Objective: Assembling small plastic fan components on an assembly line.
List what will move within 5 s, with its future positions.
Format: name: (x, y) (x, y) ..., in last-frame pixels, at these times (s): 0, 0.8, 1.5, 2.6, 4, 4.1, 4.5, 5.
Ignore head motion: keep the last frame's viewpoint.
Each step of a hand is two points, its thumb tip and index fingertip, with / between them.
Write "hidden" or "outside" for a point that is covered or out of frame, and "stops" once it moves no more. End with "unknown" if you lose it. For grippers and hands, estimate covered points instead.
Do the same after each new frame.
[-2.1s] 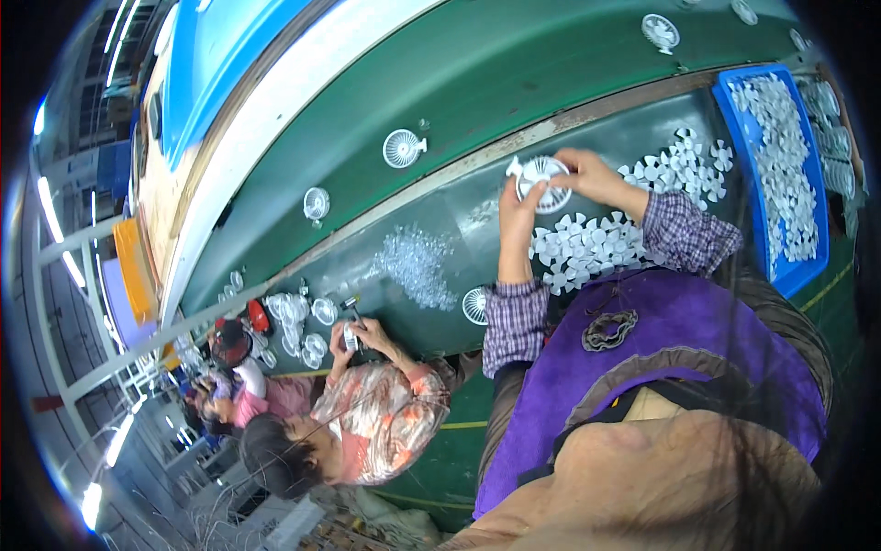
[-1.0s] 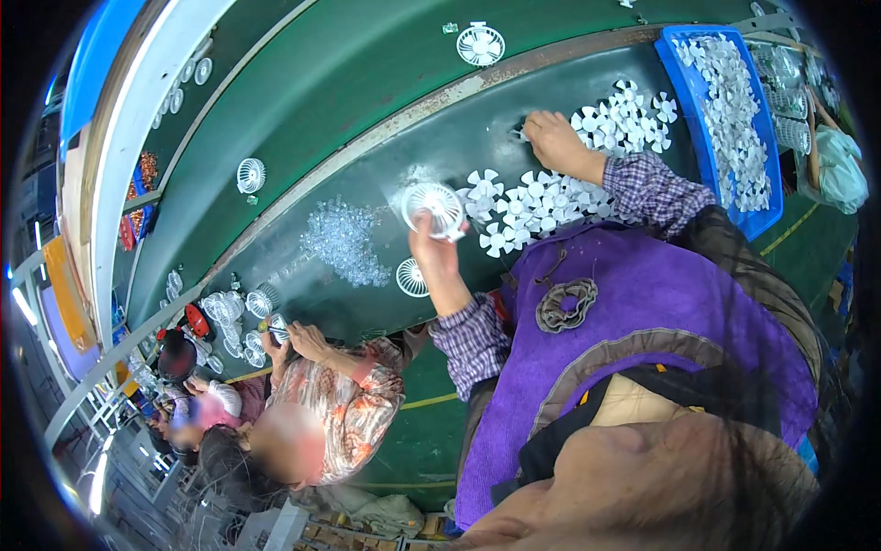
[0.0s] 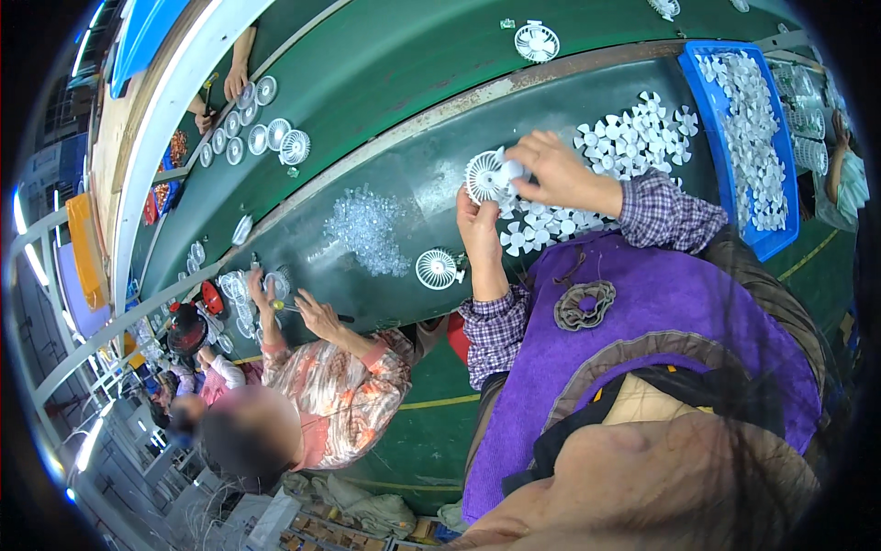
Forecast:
white fan housing: (489, 178) (475, 209) (483, 159) outside stops
white fan housing: (436, 269) (436, 269) (436, 269) (449, 230) (495, 194) (494, 197) (509, 198) outside
white fan housing: (293, 146) (293, 146) (293, 146) (293, 146) (293, 146) (293, 146) (293, 146) (389, 77)
white plastic fan blade: (507, 175) (477, 211) (482, 160) outside stops
white plastic fan blade: hidden hidden hidden (524, 178) (502, 188) (506, 189) (514, 193) hidden
left hand: (494, 201)/(481, 175) (502, 192)/(487, 181) (467, 222)/(446, 211) (442, 232)/(442, 221) (503, 192)/(485, 177) (500, 194)/(485, 181) (514, 203)/(500, 190) (392, 93)/(406, 101)
right hand: (521, 182)/(512, 158) (518, 178)/(508, 152) (502, 150)/(496, 142) (530, 184)/(531, 183) (513, 200)/(499, 179) (517, 195)/(504, 170) (523, 203)/(514, 182) (537, 71)/(542, 60)

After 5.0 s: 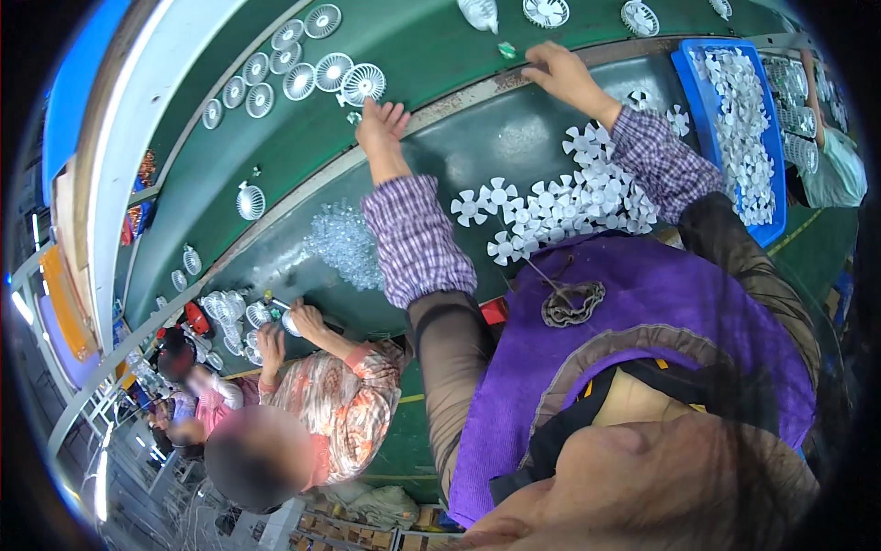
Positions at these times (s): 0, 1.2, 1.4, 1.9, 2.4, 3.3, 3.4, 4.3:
white fan housing: (362, 84) (478, 255) (496, 254) (503, 221) (495, 216) (422, 225) (428, 232) (446, 221)
round white grille cover: (333, 72) (333, 72) (333, 72) (333, 72) (333, 72) (478, 31) (476, 36) (475, 188)
white plastic fan blade: hidden (488, 213) (494, 204) (503, 194) (499, 209) (437, 234) (438, 239) hidden
left hand: (366, 98)/(380, 104) (482, 232)/(466, 201) (504, 213)/(485, 191) (505, 205)/(492, 189) (463, 198)/(503, 176) (397, 250)/(414, 206) (398, 246)/(416, 210) (426, 161)/(445, 131)
right hand: (525, 71)/(529, 59) (505, 220)/(492, 198) (509, 219)/(496, 200) (516, 208)/(507, 181) (506, 203)/(496, 189) (483, 31)/(481, 7) (483, 52)/(472, 18) (492, 194)/(452, 139)

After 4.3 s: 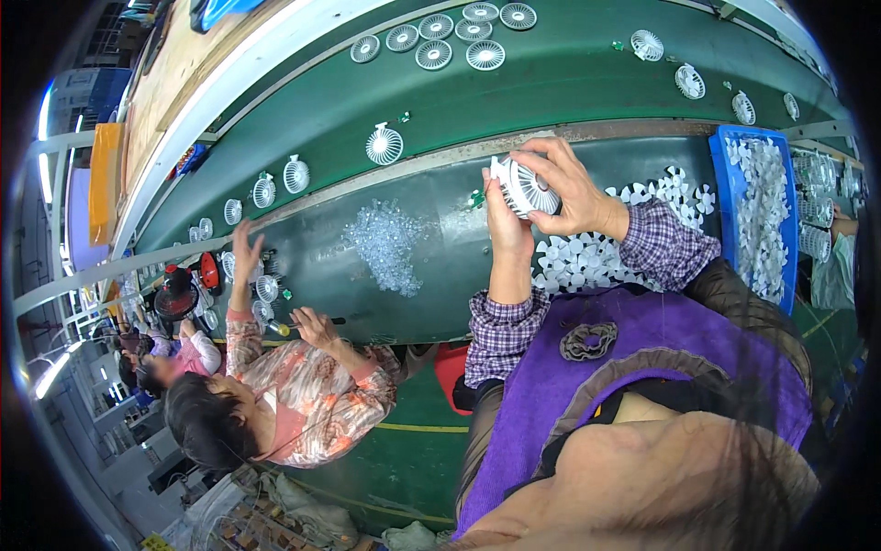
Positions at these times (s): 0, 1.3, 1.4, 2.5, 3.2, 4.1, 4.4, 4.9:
white fan housing: (516, 187) (510, 175) (512, 175) (523, 183) (524, 156) (496, 173) (558, 180) (560, 213)
round white grille cover: (534, 186) (527, 180) (529, 180) (533, 184) (540, 158) (529, 172) (598, 186) (612, 219)
left hand: (486, 177)/(507, 157) (482, 176)/(504, 145) (484, 175)/(505, 145) (500, 177)/(516, 150) (505, 163)/(501, 130) (594, 122)/(609, 118) (662, 128)/(675, 135) (635, 141)/(648, 149)
right hand: (537, 215)/(516, 158) (523, 211)/(519, 141) (525, 211)/(522, 140) (533, 205)/(529, 144) (537, 156)/(523, 120) (489, 187)/(494, 155) (536, 187)/(542, 155) (551, 233)/(546, 190)

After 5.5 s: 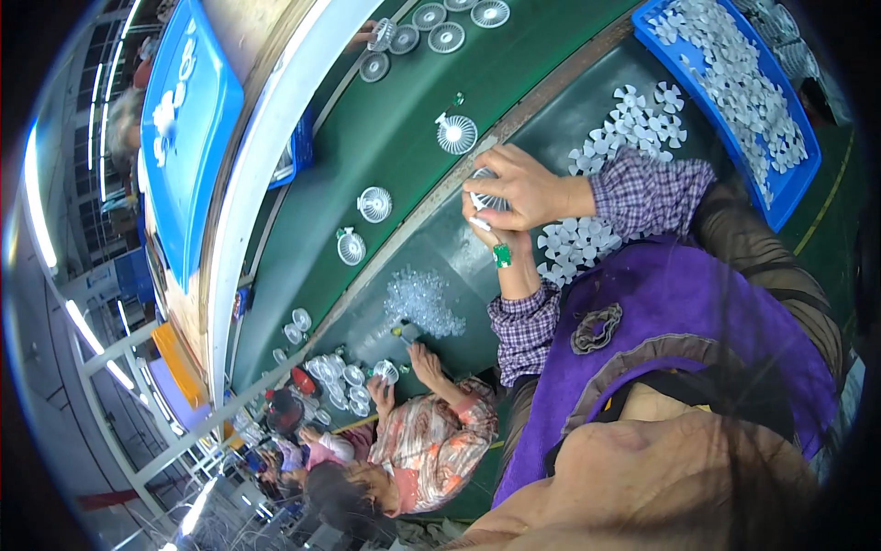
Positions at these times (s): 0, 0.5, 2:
white fan housing: (485, 197) (505, 202) (467, 147)
round white grille cover: (489, 191) (511, 196) hidden
white fan housing: hidden (413, 94) (459, 63)
left hand: (463, 192)/(481, 173) (485, 195)/(499, 175) (445, 152)/(458, 138)
right hand: (487, 216)/(470, 188) (512, 221)/(490, 193) (477, 74)/(473, 70)

